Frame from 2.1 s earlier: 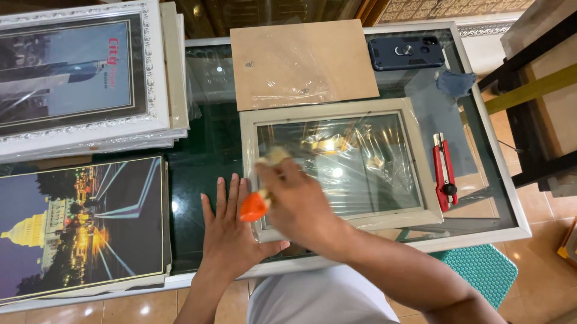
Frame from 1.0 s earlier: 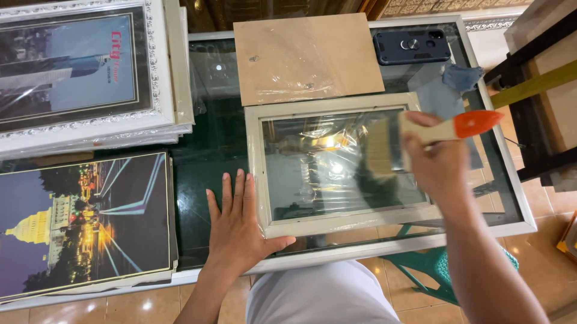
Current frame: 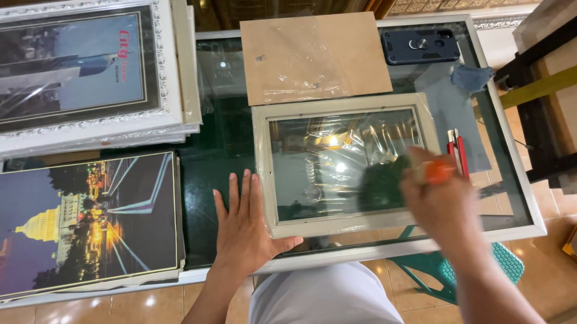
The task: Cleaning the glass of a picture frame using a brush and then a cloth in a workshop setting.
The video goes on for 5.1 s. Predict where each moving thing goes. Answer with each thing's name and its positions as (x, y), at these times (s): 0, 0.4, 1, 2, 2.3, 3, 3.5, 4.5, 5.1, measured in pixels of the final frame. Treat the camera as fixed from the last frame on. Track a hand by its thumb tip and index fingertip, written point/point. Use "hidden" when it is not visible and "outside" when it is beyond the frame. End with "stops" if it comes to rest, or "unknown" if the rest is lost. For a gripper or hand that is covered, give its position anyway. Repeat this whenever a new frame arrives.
wide paintbrush with orange-tipped handle: (426, 167) (296, 142) (359, 141) (395, 188) (397, 165) (412, 123) (456, 106) (413, 155) (311, 180)
right hand: (411, 178)/(412, 149) (283, 154)/(275, 128) (351, 147)/(340, 129) (381, 191)/(375, 167) (379, 163)/(383, 137) (392, 123)/(393, 100) (448, 113)/(444, 90) (411, 167)/(395, 149) (336, 188)/(293, 178)

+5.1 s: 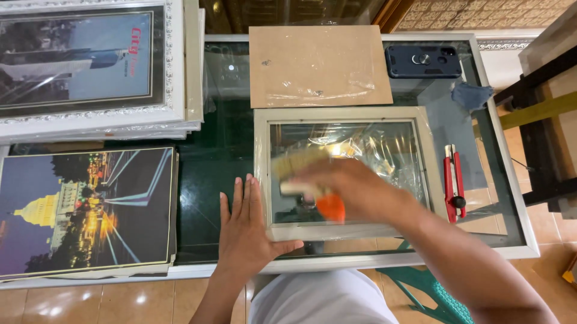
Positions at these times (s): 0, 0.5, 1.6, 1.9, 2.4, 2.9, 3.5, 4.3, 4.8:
wide paintbrush with orange-tipped handle: (307, 183) (291, 184) (299, 176) (448, 165) (412, 192) (444, 193) (424, 130) (354, 147) (345, 196)
left hand: (304, 247)/(254, 183) (303, 248)/(243, 181) (302, 243)/(252, 181) (301, 244)/(253, 181) (299, 246)/(254, 182) (430, 219)/(428, 200) (419, 158)/(415, 139) (350, 166)/(346, 152) (335, 198)/(335, 196)
right hand: (331, 193)/(288, 179) (307, 200)/(273, 182) (287, 181)/(284, 155) (442, 174)/(433, 150) (402, 196)/(402, 172) (455, 212)/(480, 178) (414, 240)/(414, 235) (377, 253)/(370, 239) (373, 244)/(365, 233)

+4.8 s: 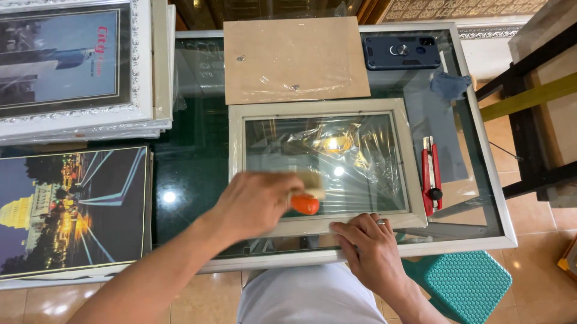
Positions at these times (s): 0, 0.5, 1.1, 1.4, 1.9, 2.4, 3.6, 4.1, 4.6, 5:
wide paintbrush with orange-tipped handle: (305, 191) (283, 173) (372, 165) (303, 182) (348, 135) (224, 134) (385, 119) (265, 184) (283, 120) (404, 102)
left hand: (295, 193)/(296, 191) (281, 169)/(273, 168) (386, 177)/(384, 155) (310, 194)/(314, 178) (365, 147)/(360, 126) (236, 147)/(239, 127) (226, 134)/(225, 112) (227, 130)/(226, 110) (237, 126)/(229, 106) (237, 128)/(224, 102)
right hand: (340, 238)/(333, 228) (332, 233)/(329, 227) (422, 211)/(425, 180) (400, 214)/(431, 178) (394, 206)/(422, 170) (388, 198)/(421, 167) (398, 122)/(385, 104) (261, 193)/(252, 164) (278, 133)/(290, 111) (412, 112)/(401, 89)

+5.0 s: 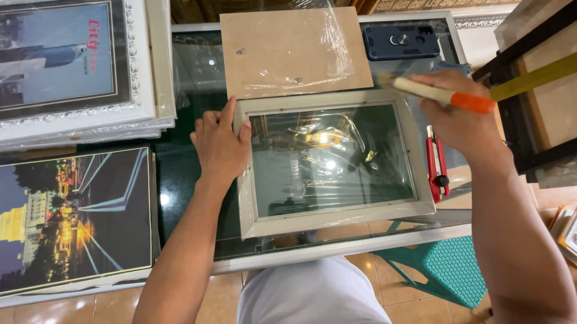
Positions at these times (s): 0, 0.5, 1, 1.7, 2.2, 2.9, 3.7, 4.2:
wide paintbrush with orange-tipped handle: (428, 93) (402, 121) (498, 144) (471, 167) stops
small blue cloth: (451, 68) (451, 68) (451, 68) (437, 93) (328, 122) (354, 133) (387, 157) (249, 137)
left hand: (246, 125)/(232, 99) (245, 125)/(231, 100) (242, 127)/(225, 107) (250, 189)/(223, 153) (253, 201)/(228, 164) (250, 197)/(229, 163) (250, 197)/(231, 164) (282, 239)/(237, 182)
right hand: (426, 102)/(415, 80) (385, 130)/(375, 106) (500, 145)/(504, 139) (443, 94)/(438, 80) (332, 133)/(337, 122) (364, 141)/(362, 129) (392, 166)/(394, 151) (259, 135)/(250, 128)

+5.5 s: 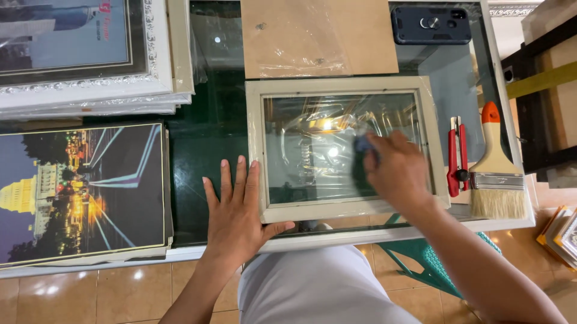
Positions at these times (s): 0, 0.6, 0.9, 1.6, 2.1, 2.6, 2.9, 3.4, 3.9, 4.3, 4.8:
small blue cloth: (364, 146) (293, 109) (411, 101) (352, 132) (397, 114) (401, 121) (278, 126) (286, 195) (320, 109) (404, 116) (339, 181)
right hand: (375, 151)/(371, 133) (307, 120)/(301, 106) (415, 108)/(413, 99) (360, 140)/(353, 127) (405, 120)/(403, 114) (406, 128)/(405, 118) (290, 131)/(285, 123) (298, 206)/(286, 195) (327, 113)/(324, 109) (409, 121)/(408, 117) (359, 192)/(335, 180)

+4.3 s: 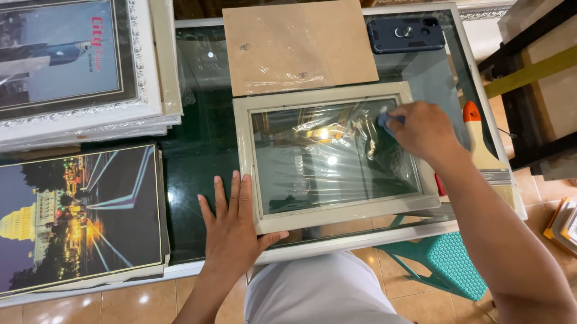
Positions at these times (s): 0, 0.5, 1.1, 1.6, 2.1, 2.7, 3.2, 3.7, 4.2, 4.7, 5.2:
small blue cloth: (388, 120) (330, 187) (366, 150) (393, 126) (338, 117) (256, 127) (294, 184) (284, 176) (266, 107) hidden hidden
left hand: (289, 235)/(244, 179) (290, 233)/(245, 177) (291, 234)/(248, 177) (290, 233)/(248, 179) (288, 233)/(245, 179) (289, 232)/(247, 177) (277, 219)/(248, 185) (288, 178)/(279, 162) (265, 112)/(257, 107) (312, 113)/(304, 113) (384, 110)/(382, 112)
right hand: (392, 124)/(391, 119) (350, 195)/(326, 186) (377, 158)/(370, 143) (399, 134)/(402, 125) (345, 125)/(347, 112) (267, 127)/(255, 120) (299, 186)/(300, 175) (321, 189)/(311, 164) (406, 96)/(409, 90) (413, 98)/(412, 88) (409, 102)/(411, 91)

